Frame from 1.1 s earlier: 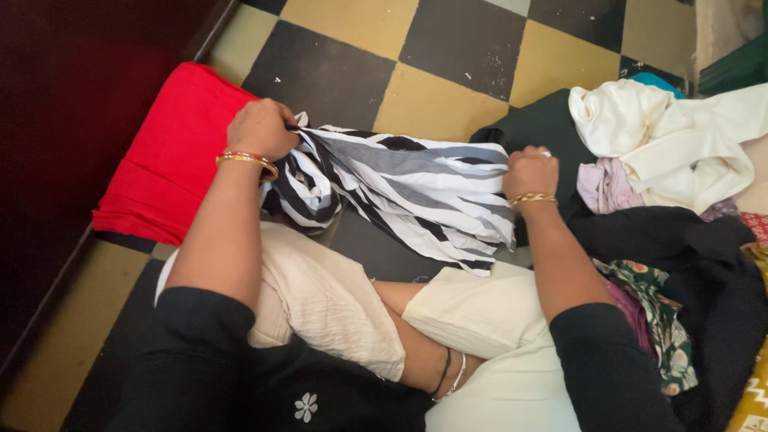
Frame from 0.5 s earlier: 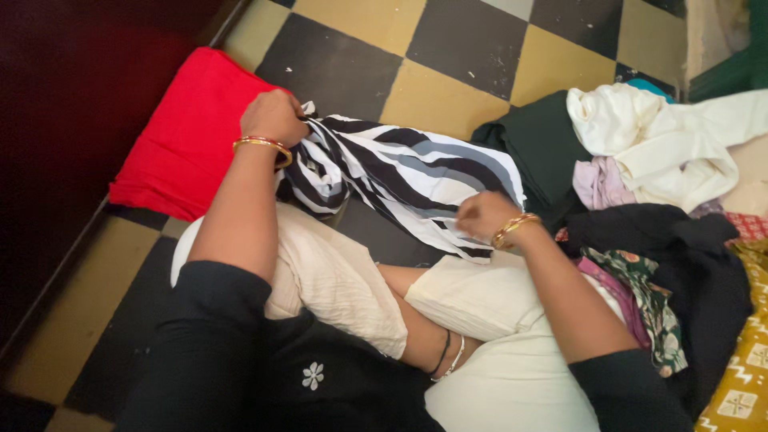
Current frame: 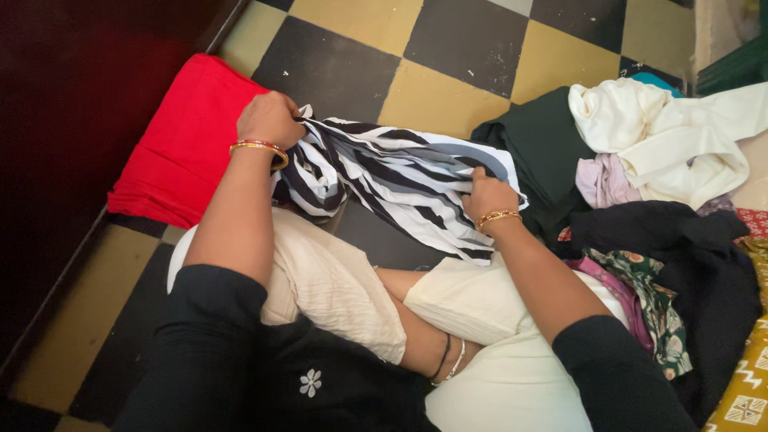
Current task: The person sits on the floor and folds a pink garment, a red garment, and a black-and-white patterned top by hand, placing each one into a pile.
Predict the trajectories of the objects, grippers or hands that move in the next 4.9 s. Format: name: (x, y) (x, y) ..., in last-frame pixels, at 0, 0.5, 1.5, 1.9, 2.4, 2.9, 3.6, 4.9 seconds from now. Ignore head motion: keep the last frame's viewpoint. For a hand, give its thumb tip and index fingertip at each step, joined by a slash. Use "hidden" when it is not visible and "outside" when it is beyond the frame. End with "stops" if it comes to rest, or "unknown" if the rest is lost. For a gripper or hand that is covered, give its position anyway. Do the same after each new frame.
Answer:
right hand: (466, 199)/(480, 179) (515, 191)/(517, 185) (460, 219)/(470, 203) (482, 200)/(480, 194) (512, 221)/(513, 214) (471, 227)/(472, 218) (507, 182)/(510, 171) (528, 176)/(527, 164)

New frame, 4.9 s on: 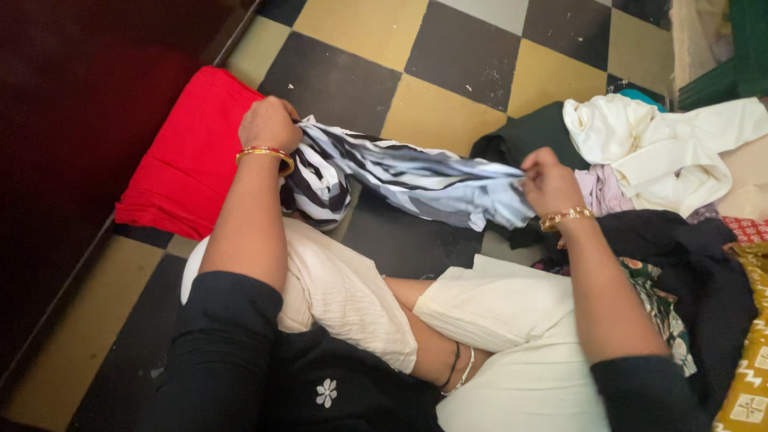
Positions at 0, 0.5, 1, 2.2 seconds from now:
black-and-white patterned top: (396, 176) (400, 150) (395, 159) (392, 164)
right hand: (525, 183)/(523, 172) (515, 161)/(512, 156) (475, 194)/(485, 179) (514, 206)/(522, 188)

